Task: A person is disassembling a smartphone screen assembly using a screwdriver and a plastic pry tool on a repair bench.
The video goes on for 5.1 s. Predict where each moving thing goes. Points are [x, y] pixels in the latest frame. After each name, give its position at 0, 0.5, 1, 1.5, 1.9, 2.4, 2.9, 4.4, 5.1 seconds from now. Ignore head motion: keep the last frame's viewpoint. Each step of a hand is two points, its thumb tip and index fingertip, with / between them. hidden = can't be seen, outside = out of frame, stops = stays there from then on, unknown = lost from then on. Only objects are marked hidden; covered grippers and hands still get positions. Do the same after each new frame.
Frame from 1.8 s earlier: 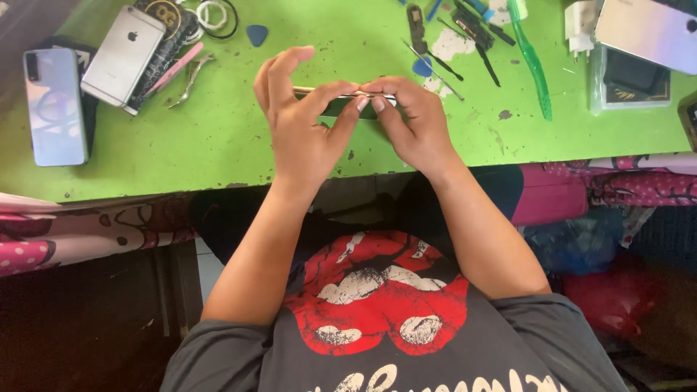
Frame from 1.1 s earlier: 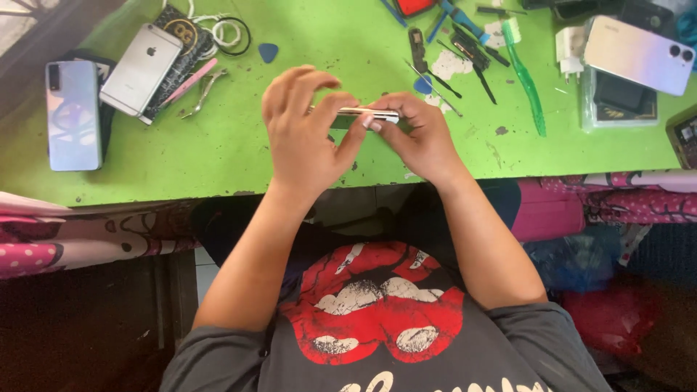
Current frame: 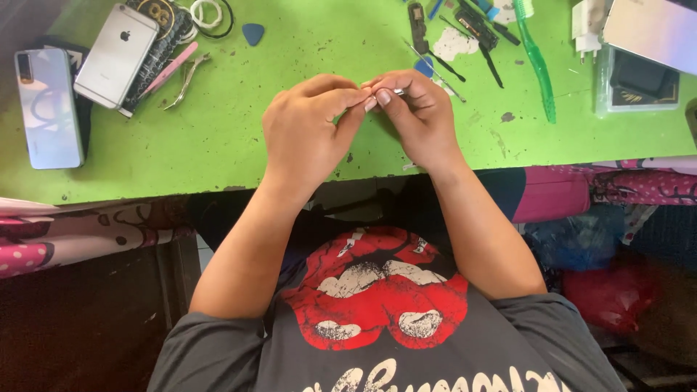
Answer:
white-fronted smartphone: [365, 96] [354, 99] [337, 107] [333, 112] [347, 106] [358, 103] [355, 99] [325, 86] [345, 65]
left hand: [361, 100]/[366, 99] [336, 105]/[336, 85] [322, 105]/[330, 99] [342, 118]/[324, 94] [332, 109]/[312, 103] [357, 107]/[347, 102] [345, 102]/[336, 91] [282, 104]/[264, 51] [357, 109]/[328, 24]
right hand: [379, 92]/[375, 90] [378, 96]/[373, 79] [353, 111]/[340, 102] [352, 113]/[347, 102] [380, 110]/[378, 94] [382, 103]/[378, 95] [383, 99]/[380, 90] [352, 92]/[360, 87] [400, 88]/[371, 72]

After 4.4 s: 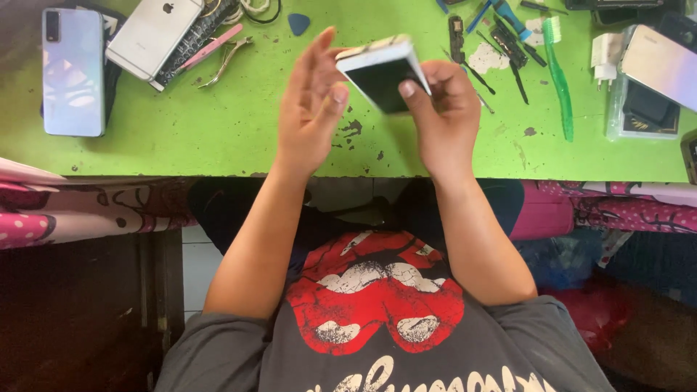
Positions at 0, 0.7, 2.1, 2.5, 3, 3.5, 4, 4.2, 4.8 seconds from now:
white-fronted smartphone: [383, 78] [408, 60] [345, 71] [345, 72] [342, 72] [340, 70] [342, 69] [340, 69] [346, 72]
blue plastic pry pick: [469, 75] [469, 75] [454, 80] [395, 77] [388, 74] [391, 76] [392, 80] [392, 81] [399, 91]
left hand: [343, 90]/[331, 36] [410, 104]/[400, 17] [346, 73]/[315, 42] [354, 77]/[313, 40] [349, 77]/[302, 41] [346, 72]/[297, 39] [344, 76]/[302, 38] [341, 75]/[302, 40] [349, 79]/[289, 40]
right hand: [410, 86]/[417, 82] [457, 87]/[425, 71] [444, 85]/[463, 81] [399, 83]/[404, 77] [394, 72]/[391, 63] [397, 74]/[395, 62] [402, 79]/[400, 69] [400, 88]/[397, 79] [410, 92]/[407, 78]

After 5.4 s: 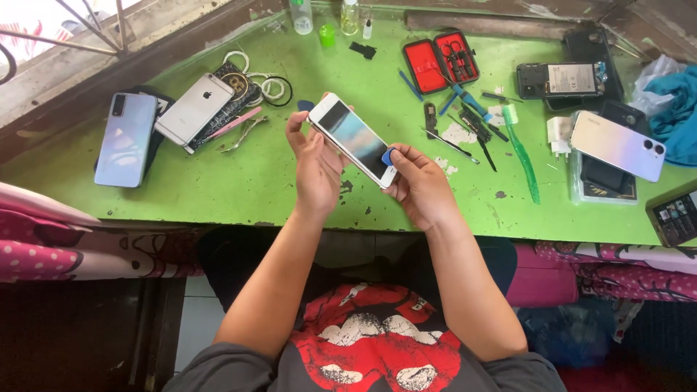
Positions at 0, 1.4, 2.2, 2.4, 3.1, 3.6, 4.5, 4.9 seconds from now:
white-fronted smartphone: [355, 139] [340, 148] [339, 147] [337, 148] [336, 146] [343, 147] stops
blue plastic pry pick: [389, 157] [368, 169] [357, 175] [360, 173] [367, 169] [372, 166] [374, 169] [388, 162]
right hand: [395, 155]/[388, 152] [367, 172]/[363, 171] [365, 178]/[370, 188] [366, 177]/[369, 170] [354, 168]/[359, 174] [376, 165]/[373, 152] [376, 173]/[373, 160] [364, 178]/[368, 183]

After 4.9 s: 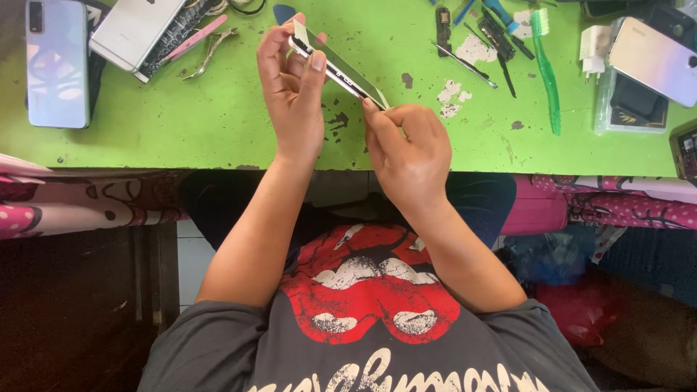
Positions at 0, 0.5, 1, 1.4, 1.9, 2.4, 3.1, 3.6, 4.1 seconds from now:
white-fronted smartphone: [339, 69] [341, 70] [348, 72] [354, 73] [361, 41] [353, 60] [387, 74] [377, 84] [373, 76]
blue plastic pry pick: [395, 88] [413, 76] [429, 66] [432, 63] stops
left hand: [321, 59]/[292, 32] [321, 57]/[293, 29] [331, 64]/[306, 34] [348, 84]/[327, 51] [330, 58]/[309, 14] [375, 14]/outside [385, 111]/[410, 27] [381, 112]/[408, 48] [380, 115]/[390, 19]
right hand: [367, 110]/[372, 116] [385, 117]/[390, 112] [433, 67]/[434, 51] [361, 122]/[351, 16] [342, 83]/[388, 1] [351, 88]/[380, 38] [419, 98]/[414, 63] [418, 85]/[413, 76] [440, 79]/[416, 59]

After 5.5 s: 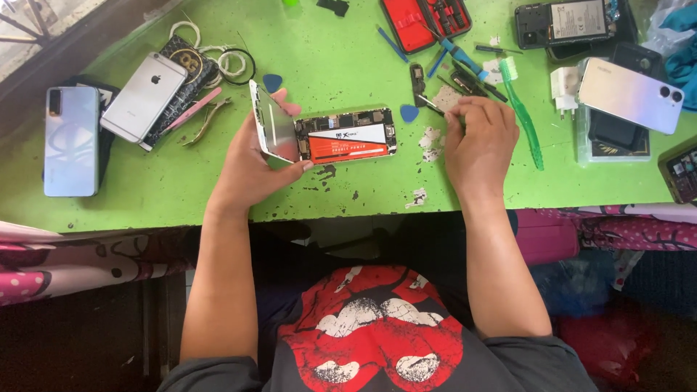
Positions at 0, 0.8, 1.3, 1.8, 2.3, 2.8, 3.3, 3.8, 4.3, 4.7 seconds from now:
thin metal spudger tool: [438, 109] [417, 94] [400, 96] [405, 90] [408, 99] [405, 111] [395, 106] [398, 102] [400, 106] [418, 94]
left hand: [311, 166]/[286, 97] [314, 168]/[297, 113] [315, 169]/[301, 113] [313, 168]/[306, 118] [313, 169]/[303, 118] [321, 168]/[293, 104] [328, 166]/[303, 116] [323, 166]/[296, 112] [323, 166]/[292, 108] [321, 168]/[292, 105]
right hand: [452, 114]/[454, 117] [400, 103]/[404, 99] [396, 100]/[398, 100] [394, 102]/[392, 99] [391, 101]/[399, 104] [387, 109]/[391, 111] [384, 106]/[387, 101] [390, 108]/[392, 111] [390, 107]/[391, 109] [399, 99]/[398, 101]

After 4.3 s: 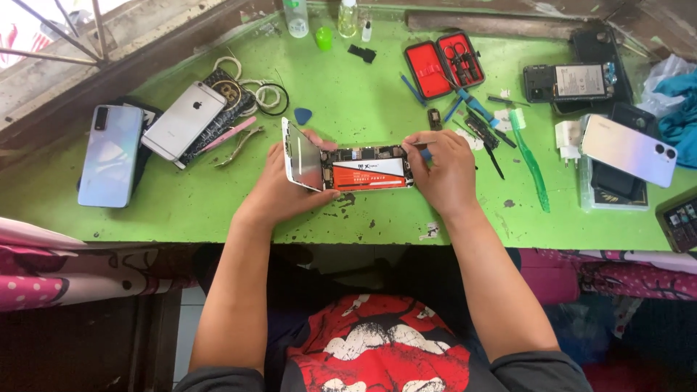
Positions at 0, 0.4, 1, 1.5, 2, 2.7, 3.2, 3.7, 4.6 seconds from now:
thin metal spudger tool: [418, 145] [437, 136] [435, 169] [421, 175] [417, 171] [411, 172] [400, 186] [404, 171] [414, 175]
left hand: [346, 194]/[320, 140] [343, 196]/[321, 137] [335, 198]/[327, 148] [336, 193]/[324, 153] [335, 193]/[318, 152] [336, 192]/[329, 155] [336, 194]/[329, 151] [337, 199]/[325, 149] [334, 198]/[324, 147]
right hand: [409, 145]/[410, 147] [419, 139]/[418, 140] [414, 176]/[417, 179] [406, 183]/[411, 185] [407, 181]/[411, 179] [393, 181]/[395, 181] [394, 188]/[389, 191] [395, 186]/[389, 180] [394, 185]/[392, 181]

